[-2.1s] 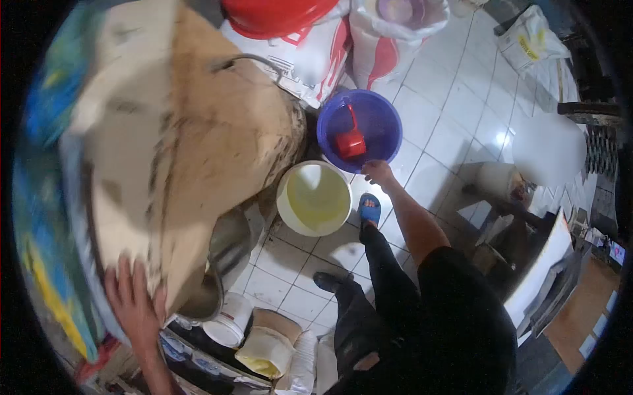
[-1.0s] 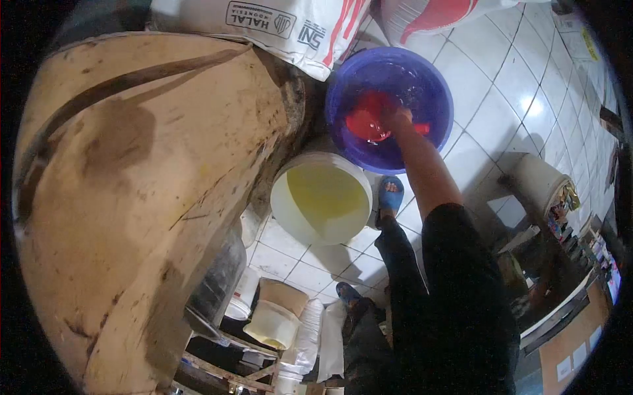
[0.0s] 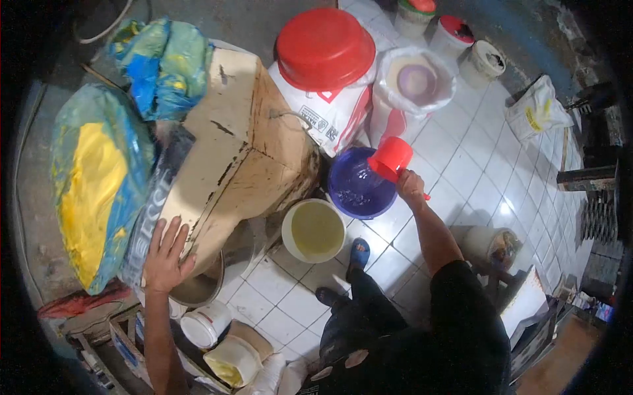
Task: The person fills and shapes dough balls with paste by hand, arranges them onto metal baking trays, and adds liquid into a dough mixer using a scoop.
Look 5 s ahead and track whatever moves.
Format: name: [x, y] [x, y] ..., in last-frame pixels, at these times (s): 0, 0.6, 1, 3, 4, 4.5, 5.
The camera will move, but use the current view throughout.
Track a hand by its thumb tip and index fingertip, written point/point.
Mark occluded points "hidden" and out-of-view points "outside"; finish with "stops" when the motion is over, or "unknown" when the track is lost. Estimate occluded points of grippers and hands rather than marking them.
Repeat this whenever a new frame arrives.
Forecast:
red plastic scoop: [391, 158] [402, 154] [357, 204] [138, 284] [132, 290] [129, 298] [128, 299]
left hand: [188, 256]/[182, 228] [232, 308]/[220, 284] [296, 370]/[288, 365] [203, 357]/[206, 354] [206, 357]/[209, 353] [212, 362]/[216, 358] [213, 362]/[217, 358]
right hand: [401, 174]/[401, 176] [411, 178]/[417, 176] [372, 232]/[378, 238] [146, 305]/[149, 299] [140, 312]/[141, 304] [137, 319]/[138, 311] [135, 322]/[136, 315]

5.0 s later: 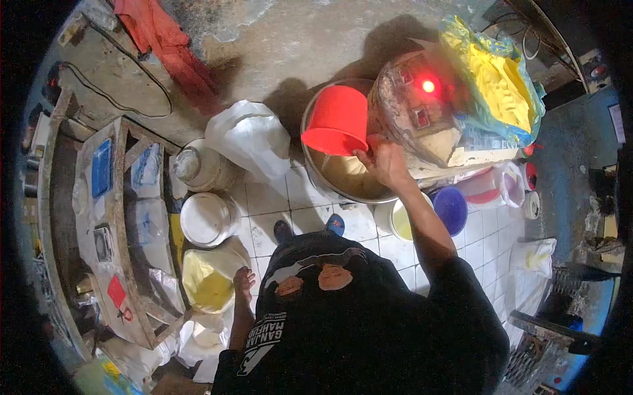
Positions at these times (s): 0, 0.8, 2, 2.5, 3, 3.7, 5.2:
red plastic scoop: [337, 121] [380, 127] [408, 234] [433, 221] [422, 220] [428, 219] [342, 110]
left hand: [244, 267]/[247, 266] [231, 246]/[236, 245] [285, 270]/[288, 269] [395, 256]/[390, 253] [383, 270]/[375, 269] [357, 284]/[351, 280] [286, 318]/[284, 312]
right hand: [359, 152]/[368, 148] [375, 163]/[383, 157] [436, 246]/[434, 250] [455, 225]/[453, 226] [446, 222]/[446, 224] [470, 238]/[467, 236] [387, 171]/[394, 165]

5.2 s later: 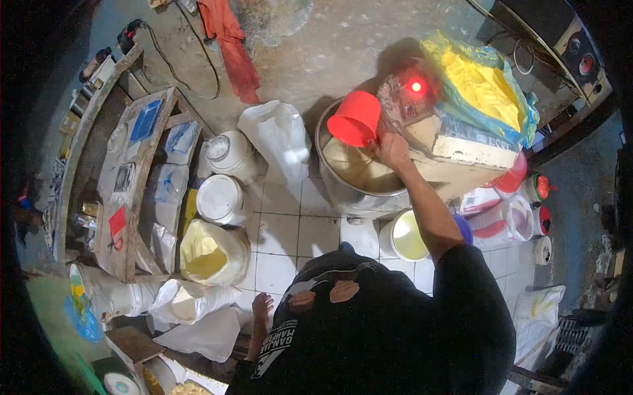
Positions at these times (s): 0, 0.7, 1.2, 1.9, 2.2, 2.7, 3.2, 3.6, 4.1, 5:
red plastic scoop: [356, 118] [371, 114] [380, 106] [343, 214] [392, 254] [447, 250] [451, 237] stops
red-orange cloth: [229, 44] [229, 44] [229, 44] [229, 44] [229, 44] [229, 44] [229, 44] [229, 44] [229, 44] [208, 16]
left hand: [264, 294]/[264, 290] [264, 296]/[266, 293] [258, 297]/[261, 295] [267, 295]/[270, 293] [289, 294]/[290, 291] [384, 262]/[377, 258] [327, 287]/[321, 284] [267, 304]/[271, 305] [175, 108]/[178, 101] [192, 8]/[203, 10]
right hand: [371, 142]/[380, 141] [388, 144]/[395, 139] [397, 141]/[403, 136] [365, 235]/[372, 232] [418, 267]/[420, 268] [469, 252]/[468, 254] [407, 268]/[405, 266] [342, 232]/[339, 222] [237, 36]/[240, 30] [205, 29]/[205, 27]

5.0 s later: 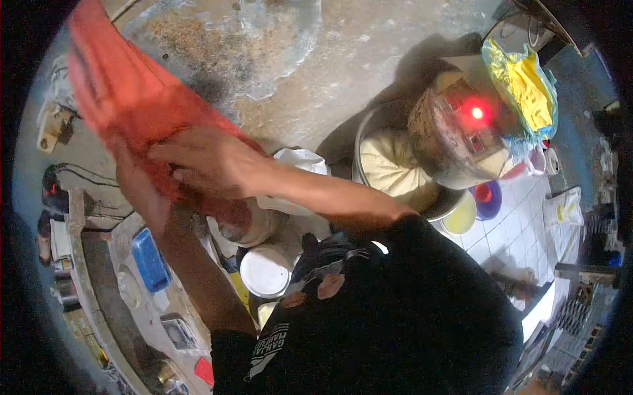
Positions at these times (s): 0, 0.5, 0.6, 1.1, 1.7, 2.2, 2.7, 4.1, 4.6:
red-orange cloth: [148, 114] [146, 123] [156, 118] [143, 104] [152, 100] [137, 97] [180, 114] hidden hidden
left hand: [115, 133]/[134, 114] [130, 150]/[151, 115] [123, 151]/[150, 116] [132, 140]/[146, 114] [142, 130]/[150, 109] [158, 112]/[169, 101] [153, 137]/[157, 120] [507, 245]/[503, 245] [553, 244]/[550, 242]
right hand: [177, 164]/[171, 154] [161, 195]/[144, 173] [155, 179]/[143, 151] [133, 164]/[131, 127] [149, 136]/[153, 107] [171, 125]/[175, 127] [168, 166]/[166, 143] [474, 322]/[467, 325] [542, 284]/[539, 286]

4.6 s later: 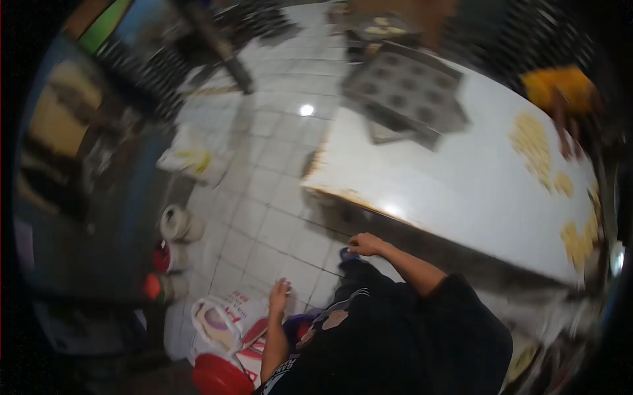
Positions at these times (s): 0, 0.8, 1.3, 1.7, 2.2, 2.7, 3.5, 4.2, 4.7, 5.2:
left hand: [283, 284]/[282, 280] [183, 199]/[186, 201] [211, 108]/[214, 110] [229, 78]/[230, 81] [259, 18]/[260, 21] [264, 24]/[264, 26] outside outside outside outside
right hand: [349, 252]/[350, 244] [278, 164]/[287, 165] [269, 87]/[275, 90] [283, 63]/[285, 65] [298, 33]/[299, 36] outside outside outside stops

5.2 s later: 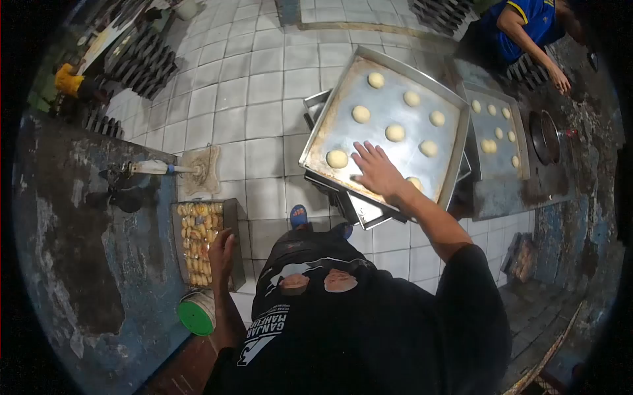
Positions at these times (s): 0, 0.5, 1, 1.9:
left hand: [231, 239]/[230, 233] [231, 194]/[231, 189] [237, 185]/[241, 183] [309, 255]/[309, 251]
right hand: [357, 175]/[357, 153] [326, 160]/[326, 148] [342, 122]/[345, 118] [277, 331]/[273, 330]

